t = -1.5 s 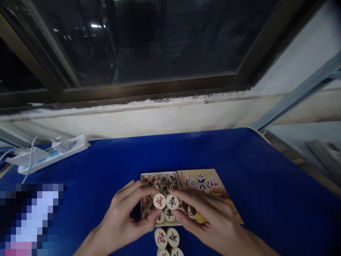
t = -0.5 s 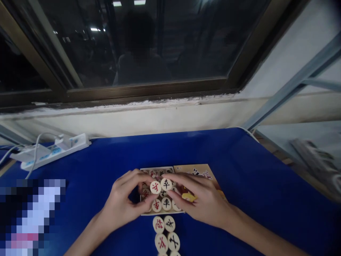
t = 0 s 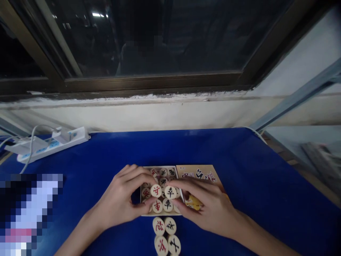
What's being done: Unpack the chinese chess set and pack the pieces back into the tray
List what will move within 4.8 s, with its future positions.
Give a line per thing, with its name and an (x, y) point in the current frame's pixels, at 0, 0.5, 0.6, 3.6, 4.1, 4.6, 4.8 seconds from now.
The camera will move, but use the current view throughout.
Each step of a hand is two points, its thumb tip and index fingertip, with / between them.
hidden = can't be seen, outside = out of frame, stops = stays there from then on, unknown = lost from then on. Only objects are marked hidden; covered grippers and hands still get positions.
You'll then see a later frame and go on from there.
round chess piece, red soldier: (156, 191) (146, 191) stops
round chess piece, red horse: hidden hidden hidden (158, 247) (160, 246) (165, 243) (161, 188)
round chess piece, black horse: hidden hidden hidden (170, 247) (173, 246) (182, 244) (175, 191)
left hand: (154, 194)/(157, 185) (150, 191)/(155, 191) (150, 190)/(155, 192) unknown
right hand: (177, 196)/(167, 185) (179, 193)/(167, 194) (179, 194)/(168, 196) unknown

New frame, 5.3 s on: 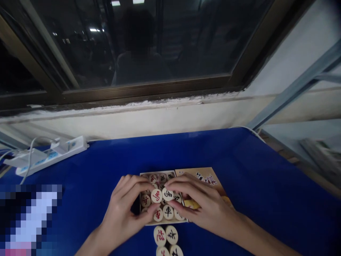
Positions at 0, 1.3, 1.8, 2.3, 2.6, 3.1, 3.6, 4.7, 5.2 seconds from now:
round chess piece, red soldier: (163, 252) (163, 252) (160, 224) (157, 200) (156, 188) (156, 194) (147, 189) (144, 191) (144, 191)
round chess piece, black advisor: (176, 251) (176, 251) (177, 241) (178, 230) (167, 184) (168, 194) (173, 184) (174, 190) (174, 190)
round chess piece, red soldier: hidden hidden hidden (163, 254) (163, 254) (163, 254) (163, 254) (163, 254) (161, 243)
left hand: (157, 200)/(155, 191) (137, 228)/(145, 229) unknown
right hand: (175, 198)/(167, 191) (202, 222)/(208, 239) unknown

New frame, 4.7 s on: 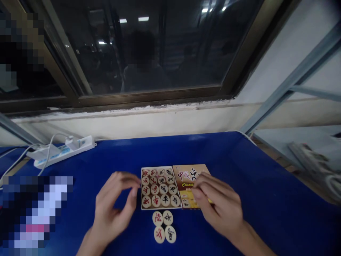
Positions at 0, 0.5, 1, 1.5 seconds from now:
round chess piece, red soldier: (159, 234) (159, 226) (158, 220) (153, 178)
round chess piece, black horse: (170, 234) (171, 236) (171, 222) (162, 178)
right hand: (194, 189)/(196, 205) (181, 240)/(173, 230) (177, 216)/(170, 209) (165, 180)/(161, 175)

